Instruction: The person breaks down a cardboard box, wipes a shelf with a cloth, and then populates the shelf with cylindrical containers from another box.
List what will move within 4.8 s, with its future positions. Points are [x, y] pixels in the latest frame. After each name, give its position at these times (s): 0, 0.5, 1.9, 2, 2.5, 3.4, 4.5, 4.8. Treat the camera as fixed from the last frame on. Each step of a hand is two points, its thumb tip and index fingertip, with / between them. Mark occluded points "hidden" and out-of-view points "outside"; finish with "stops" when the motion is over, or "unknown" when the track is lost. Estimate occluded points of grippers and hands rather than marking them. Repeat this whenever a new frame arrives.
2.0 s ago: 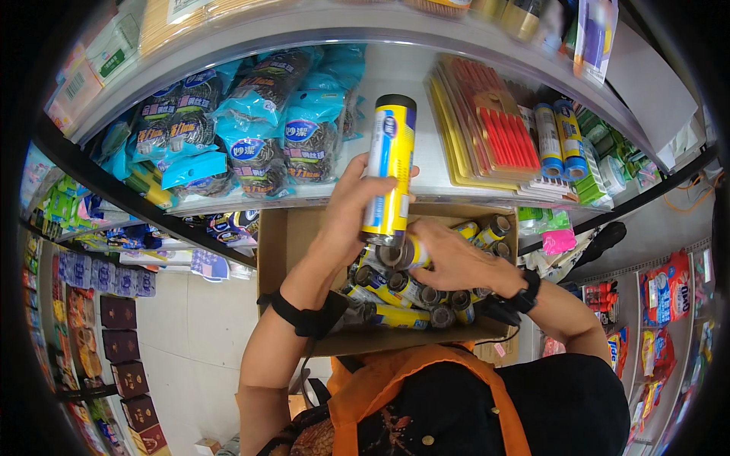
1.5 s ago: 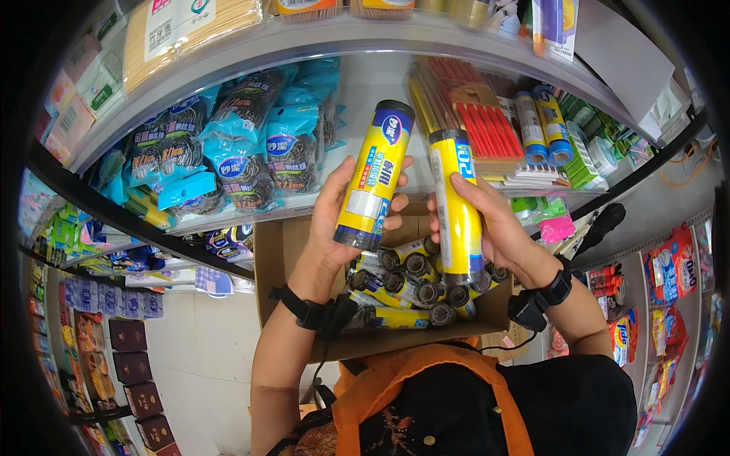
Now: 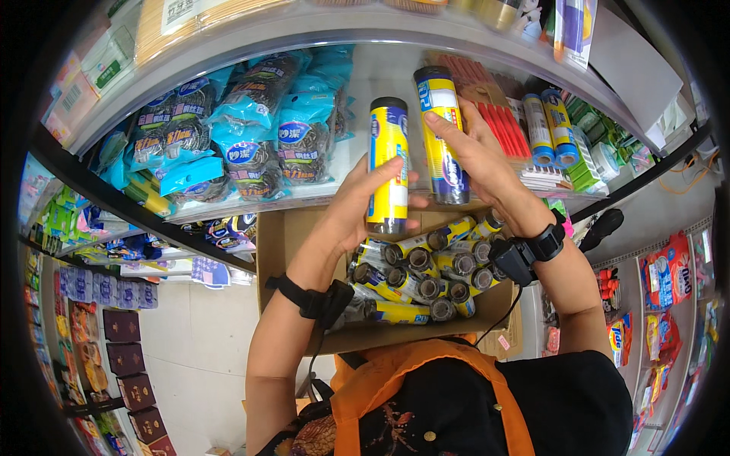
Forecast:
yellow-labelled garbage bag roll: [388, 165] [383, 156] [378, 104] [374, 106] [373, 89] hidden hidden hidden
yellow-labelled garbage bag roll: [443, 136] [435, 140] [417, 105] [413, 110] [407, 93] hidden hidden hidden
left hand: [396, 159]/[405, 157] [394, 161]/[391, 138] [385, 122]/[373, 92] [380, 122]/[370, 90] [381, 108]/[355, 78] [358, 186]/[351, 134] [349, 248]/[354, 228] [418, 278]/[421, 247]
right hand: [426, 118]/[432, 110] [431, 105]/[424, 108] [393, 124]/[424, 94] [390, 137]/[416, 106] [381, 122]/[414, 98] [366, 99]/[402, 67] [367, 69]/[414, 37] [366, 63]/[376, 45]

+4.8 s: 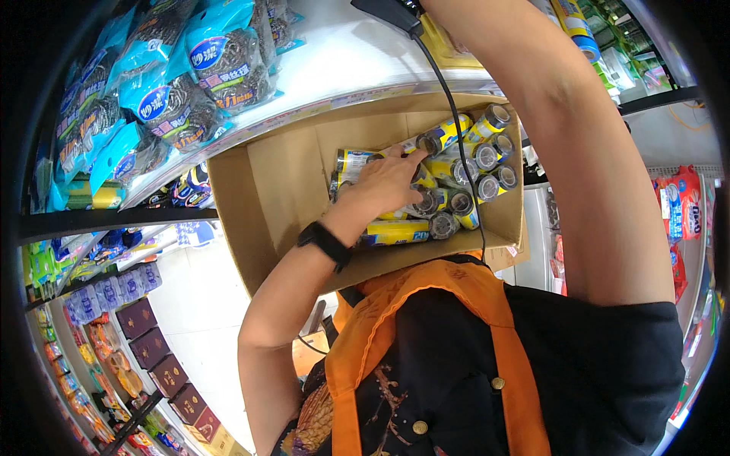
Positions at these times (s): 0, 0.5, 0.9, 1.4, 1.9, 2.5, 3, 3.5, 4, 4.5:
yellow-labelled garbage bag roll: [367, 163] [375, 147] [321, 88] [321, 41] [319, 30] [342, 25] outside outside outside hidden
left hand: [415, 191]/[413, 155] [327, 182]/[338, 154] [281, 160]/[252, 166] [271, 118]/[190, 90] [300, 113]/[238, 106] [334, 98]/[267, 49] [313, 109]/[223, 29] [261, 207]/[236, 170] [237, 211]/[226, 185] [246, 209]/[238, 187]
right hand: outside outside outside/[406, 6] [409, 23]/outside outside outside [359, 32]/[366, 1] outside outside outside

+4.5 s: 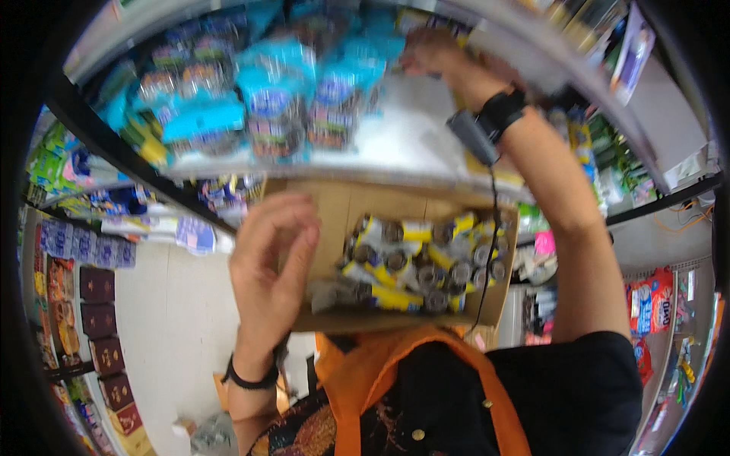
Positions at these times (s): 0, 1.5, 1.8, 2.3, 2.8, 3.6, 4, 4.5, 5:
yellow-labelled garbage bag roll: hidden [340, 240] [332, 230] [332, 232] [366, 214] [350, 230] [348, 233] [359, 214] [342, 213]
yellow-labelled garbage bag roll: hidden [378, 227] [381, 229] [394, 236] [406, 236] [426, 220] [450, 201] [410, 209] [451, 212]
left hand: [310, 236]/[312, 217] [329, 214]/[320, 199] [334, 215]/[313, 190] [328, 204]/[307, 188] [360, 244]/[367, 226] [352, 230]/[355, 227] [353, 235]/[376, 221] [349, 215]/[383, 193] [365, 226]/[367, 186]
right hand: [407, 52]/[405, 52] [389, 244]/[379, 218] [388, 252]/[378, 222] [401, 250]/[376, 217] [399, 208]/[376, 211] [443, 194]/[408, 180] [449, 247]/[457, 192] [418, 248]/[396, 244] [444, 249]/[447, 184]

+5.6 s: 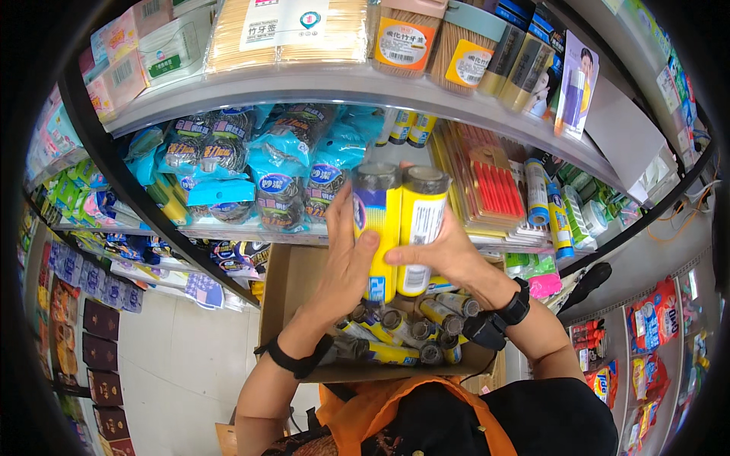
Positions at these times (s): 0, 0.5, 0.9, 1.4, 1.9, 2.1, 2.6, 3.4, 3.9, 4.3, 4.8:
yellow-labelled garbage bag roll: [375, 231] [399, 148] hidden hidden hidden hidden hidden hidden hidden hidden hidden
yellow-labelled garbage bag roll: [421, 230] [409, 222] [404, 163] [384, 147] [391, 145] [386, 139] hidden hidden hidden [403, 128] [403, 128]
yellow-labelled garbage bag roll: hidden hidden hidden hidden hidden hidden [394, 320] [375, 325] [366, 305] [346, 312] [362, 303]
yellow-labelled garbage bag roll: hidden hidden hidden hidden hidden hidden [417, 324] [400, 324] [391, 311] [379, 303] [402, 297]
left hand: [377, 231]/[362, 196] [401, 183]/[396, 141] [373, 218]/[362, 185] [352, 235]/[357, 217] [346, 236]/[350, 219] [342, 237]/[347, 220] [314, 245]/[321, 222] [360, 321]/[361, 300] [367, 311]/[366, 289] [340, 256]/[364, 272] [365, 274]/[358, 253]
right hand: [389, 257]/[397, 179] [380, 245]/[411, 142] [381, 157]/[437, 112] [363, 159]/[407, 114] [375, 170]/[394, 131] [373, 164]/[391, 135] [405, 177]/[410, 162] [393, 333]/[376, 309] [389, 323]/[380, 298] [358, 268]/[372, 263] [377, 319]/[362, 266]

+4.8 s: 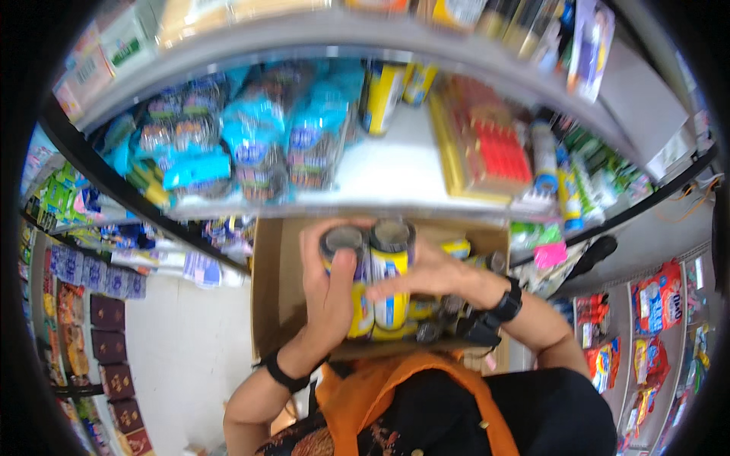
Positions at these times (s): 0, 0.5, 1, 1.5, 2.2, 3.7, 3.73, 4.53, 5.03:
yellow-labelled garbage bag roll: [348, 279] [404, 124] [403, 129] [386, 146] [430, 118] hidden hidden hidden hidden
yellow-labelled garbage bag roll: [390, 274] [439, 144] [432, 110] [423, 92] hidden hidden hidden hidden hidden
yellow-labelled garbage bag roll: hidden [379, 283] [379, 283] [379, 283] [379, 283] [369, 276] [364, 273] [353, 268] [351, 261]
yellow-labelled garbage bag roll: [449, 249] [449, 249] [449, 249] [449, 249] [449, 249] [449, 249] [449, 249] [437, 254] [432, 257]
left hand: [352, 246]/[345, 223] [422, 119]/[396, 81] [411, 143]/[383, 108] [401, 155]/[374, 119] [424, 156]/[399, 106] [333, 255]/[332, 246] [329, 257]/[328, 248] [353, 288]/[347, 265] [352, 293]/[348, 277]
right hand: [367, 295]/[351, 237] [403, 142]/[427, 111] [402, 146]/[428, 130] [394, 105]/[408, 94] [406, 134]/[435, 117] [373, 289]/[368, 267] [371, 288]/[365, 268] [401, 269]/[388, 250] [448, 266]/[438, 246]

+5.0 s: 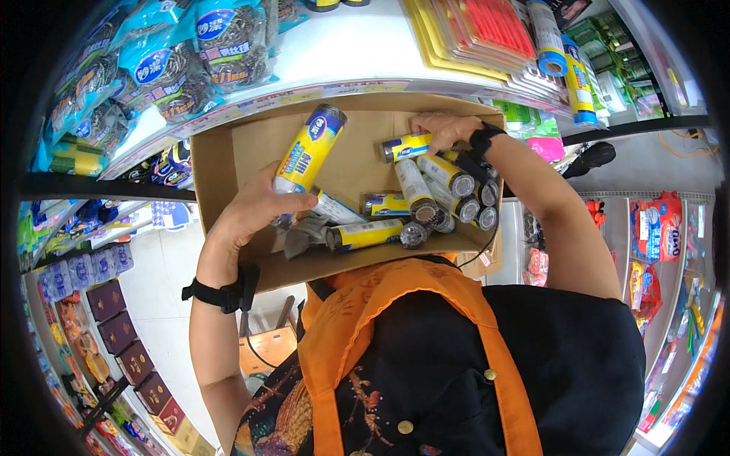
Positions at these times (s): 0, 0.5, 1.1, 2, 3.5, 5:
yellow-labelled garbage bag roll: [306, 162] [293, 171] [247, 120] [238, 31] hidden hidden
yellow-labelled garbage bag roll: [413, 146] [386, 172] outside outside hidden hidden
yellow-labelled garbage bag roll: [335, 210] [335, 210] [335, 210] [335, 210] [335, 210] [294, 161]
left hand: [315, 202]/[309, 182] [325, 195]/[325, 177] [334, 173]/[311, 133] [351, 112]/[314, 64] [282, 173]/[283, 161] [265, 143]/[278, 138]
right hand: [433, 155]/[419, 134] [398, 194]/[377, 165] outside outside [379, 88]/[375, 80] [339, 193]/[321, 166]

